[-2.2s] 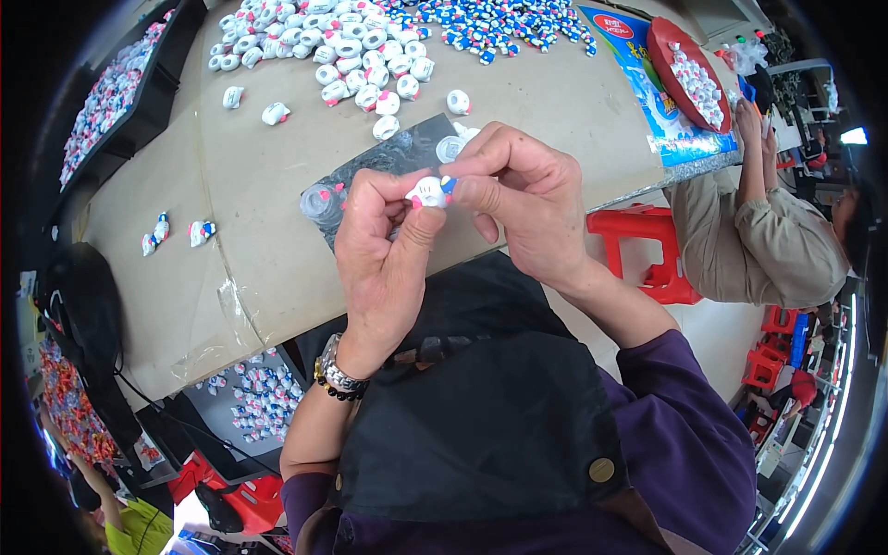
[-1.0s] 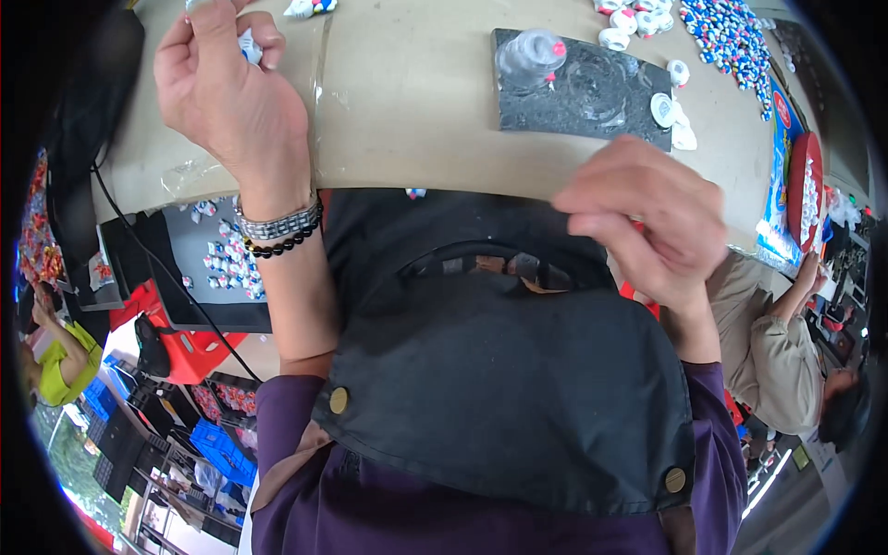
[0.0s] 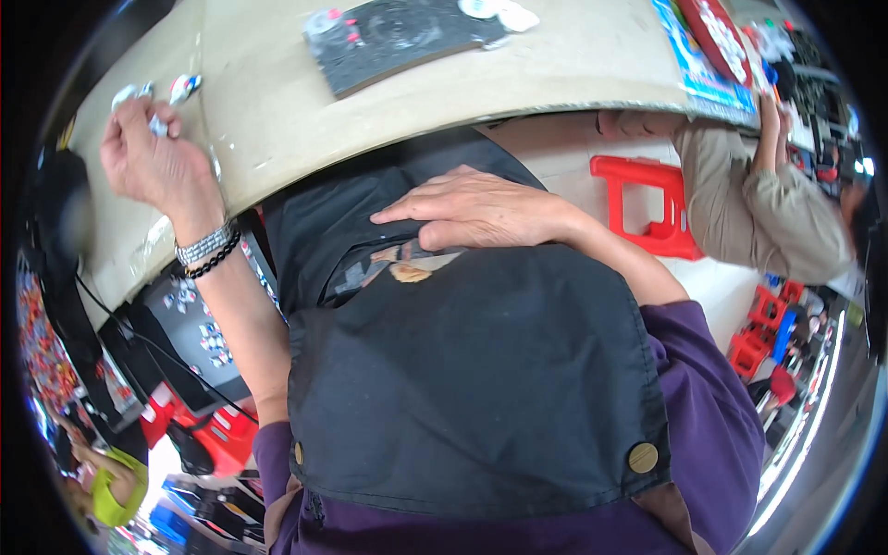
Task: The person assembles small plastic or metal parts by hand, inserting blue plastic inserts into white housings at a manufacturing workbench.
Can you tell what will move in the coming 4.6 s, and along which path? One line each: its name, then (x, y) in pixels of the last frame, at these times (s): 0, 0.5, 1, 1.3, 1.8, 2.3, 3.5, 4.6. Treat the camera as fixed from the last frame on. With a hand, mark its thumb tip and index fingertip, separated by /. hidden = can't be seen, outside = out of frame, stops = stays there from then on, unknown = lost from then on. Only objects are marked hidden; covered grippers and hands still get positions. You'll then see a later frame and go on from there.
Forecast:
white toy head with pink bow: (128, 97) (117, 104) (120, 103) (116, 104) (389, 78) (446, 89) (460, 99) (466, 75)
small blue toy body: hidden hidden hidden hidden (518, 150) (510, 73) (579, 25) (596, 15)
white and blue toy figure: (158, 125) (150, 126) (154, 128) (149, 132) (390, 157) (440, 153) hidden hidden
left hand: (138, 93)/(137, 98) (123, 102)/(126, 105) (121, 103)/(122, 107) (115, 108)/(118, 110) (380, 91)/(386, 59) (443, 98)/(435, 68) (455, 127)/(443, 93) (465, 91)/(457, 74)
right hand: (424, 245)/(390, 217) (423, 137)/(413, 121) (396, 132)/(370, 101) (404, 131)/(389, 106) (521, 157)/(522, 138) (529, 77)/(522, 59) (581, 38)/(596, 33) (596, 21)/(593, 7)

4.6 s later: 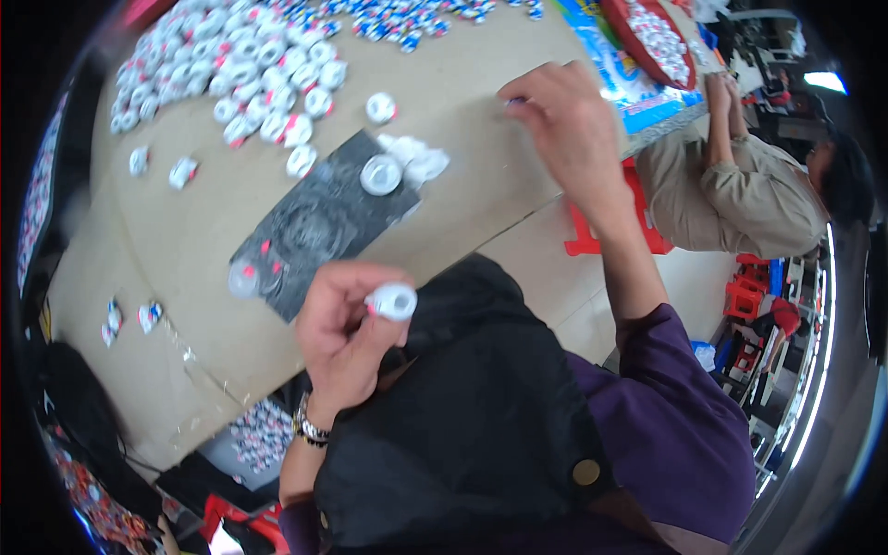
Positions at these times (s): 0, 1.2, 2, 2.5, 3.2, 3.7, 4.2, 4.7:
white toy head with pink bow: (393, 301) (351, 310) (314, 326) (149, 353) (129, 348) stops
small blue toy body: (516, 101) (374, 289) (348, 307) (154, 339) (131, 341) stops
white toy head with pink bow: hidden hidden hidden hidden (198, 373) (281, 320) (334, 304) (345, 275)
small blue toy body: hidden hidden hidden hidden (429, 54) (422, 143) (392, 168) (392, 157)
white and blue toy figure: hidden hidden hidden hidden (202, 442) (285, 417) (327, 390) (336, 365)
left hand: (396, 315)/(386, 273) (371, 305)/(335, 282) (333, 319)/(283, 314) (155, 356)/(140, 349) (199, 408)/(164, 344) (222, 322)/(287, 285) (279, 294)/(353, 262) (312, 279)/(352, 227)
right hand: (518, 108)/(512, 94) (369, 305)/(384, 290) (362, 322)/(359, 279) (470, 49)/(467, 47) (439, 49)/(425, 49) (428, 134)/(417, 122) (398, 164)/(397, 153) (398, 163)/(397, 151)

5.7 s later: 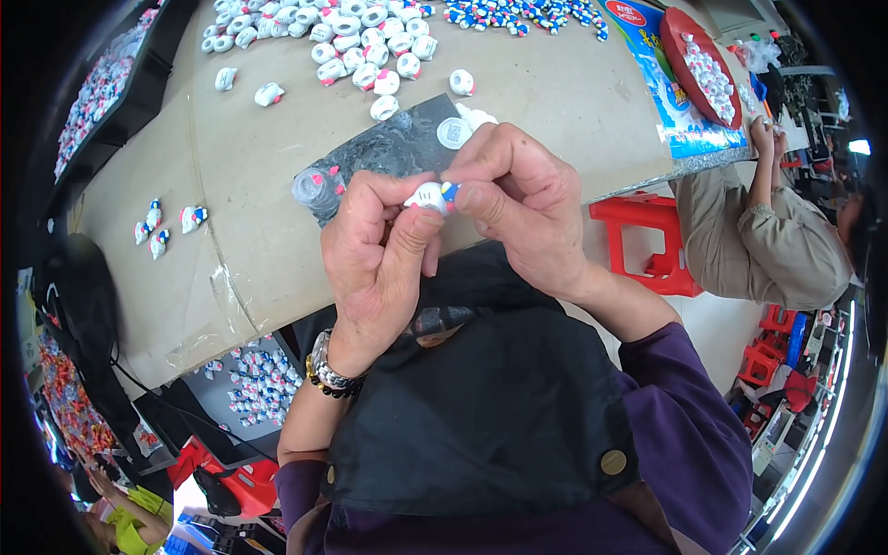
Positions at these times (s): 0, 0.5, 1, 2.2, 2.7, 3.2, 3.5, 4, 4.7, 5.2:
white toy head with pink bow: (429, 198) (388, 172) (186, 211) hidden hidden hidden (153, 279) stops
small blue toy body: (450, 191) (408, 159) (185, 193) hidden hidden hidden (158, 266) stops
white and blue toy figure: (387, 258) (388, 246) (216, 251) (142, 262) stops
handful of white toy heads: hidden hidden hidden hidden hidden (195, 125) (307, 297) (369, 274) (395, 268) (395, 229)
white toy head with pink bow: hidden hidden hidden hidden hidden (192, 79) (309, 243) (377, 212) (409, 212) (416, 169)
small blue toy body: hidden hidden hidden (531, 15) (521, 32) (498, 83) (457, 126) hidden hidden (472, 111)
left hand: (425, 204)/(423, 186) (383, 176)/(393, 169) (171, 222)/(190, 195) (321, 128)/(281, 42) (351, 85)/(336, 54) (166, 80)/(205, 60) (246, 216)/(318, 171) (331, 197)/(387, 182) (377, 197)/(416, 182) (409, 169)/(420, 143)
right hand: (456, 188)/(459, 185) (414, 168)/(413, 141) (523, 44)/(511, 35) (542, 15)/(532, 11) (531, 29)/(513, 21) (506, 91)/(499, 74) (484, 126)/(475, 117) (485, 128)/(467, 122) (488, 130)/(469, 124) (482, 117)/(473, 102)

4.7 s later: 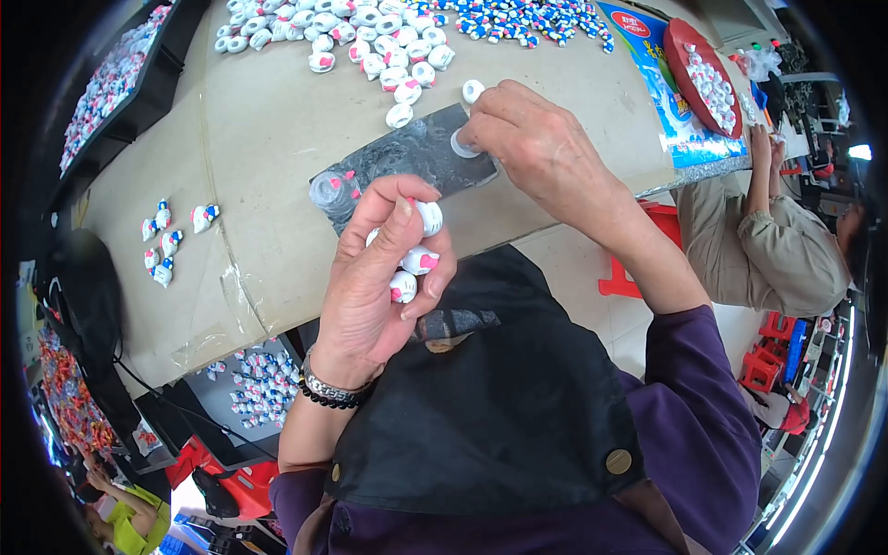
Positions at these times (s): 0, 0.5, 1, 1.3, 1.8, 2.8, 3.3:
handful of white toy heads: (411, 272) (410, 234) (399, 222) (405, 265) (209, 265) (326, 259) (390, 248)
white toy head with pink bow: (425, 218) (431, 176) (440, 179) (444, 223) (222, 214) (197, 221) (197, 221)
small blue toy body: hidden (487, 122) (470, 167) (468, 217) (233, 194) (209, 213) (209, 213)
small blue toy body: hidden hidden hidden hidden hidden (519, 95) (496, 127)
left hand: (395, 202)/(431, 189) (426, 177)/(435, 151) (446, 190)/(432, 161) (451, 228)/(442, 190) (233, 220)/(224, 202) (280, 217)/(345, 205) (360, 203)/(409, 179)
right hand: (499, 140)/(481, 134) (495, 127)/(487, 113) (479, 174)/(471, 157) (468, 214)/(474, 203) (528, 43)/(533, 20) (526, 98)/(518, 84) (506, 125)/(491, 114)

